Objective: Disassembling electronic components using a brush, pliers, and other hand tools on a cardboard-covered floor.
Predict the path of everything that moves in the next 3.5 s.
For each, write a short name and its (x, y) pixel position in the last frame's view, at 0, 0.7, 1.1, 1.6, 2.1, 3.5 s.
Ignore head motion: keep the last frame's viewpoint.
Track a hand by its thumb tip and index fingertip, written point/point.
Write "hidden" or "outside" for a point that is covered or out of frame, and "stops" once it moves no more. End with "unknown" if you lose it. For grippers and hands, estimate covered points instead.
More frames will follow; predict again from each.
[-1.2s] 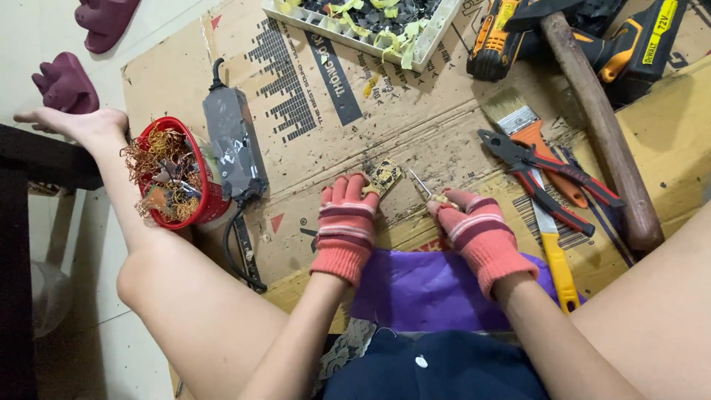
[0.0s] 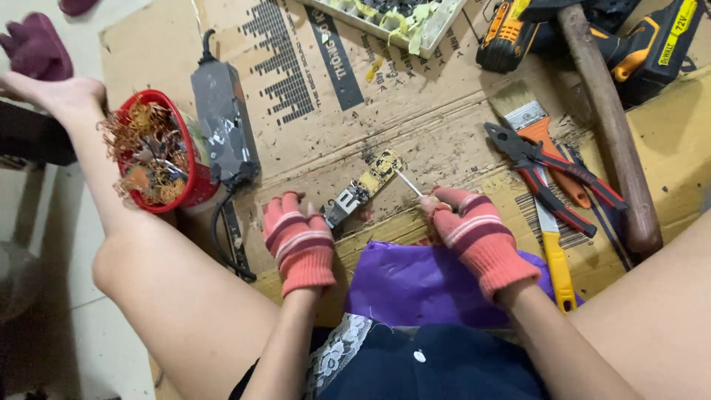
small metal screwdriver: (423, 197) (389, 218) (389, 219) (386, 220) (382, 217) (393, 207)
left hand: (313, 207)/(308, 199) (332, 172)/(328, 193) (333, 171)/(329, 190) (333, 173)/(331, 190) stops
right hand: (432, 207)/(428, 195) (391, 226)/(394, 215) (395, 244)/(393, 231) (394, 247)/(398, 237) (386, 242)/(386, 226) (411, 233)/(407, 217)

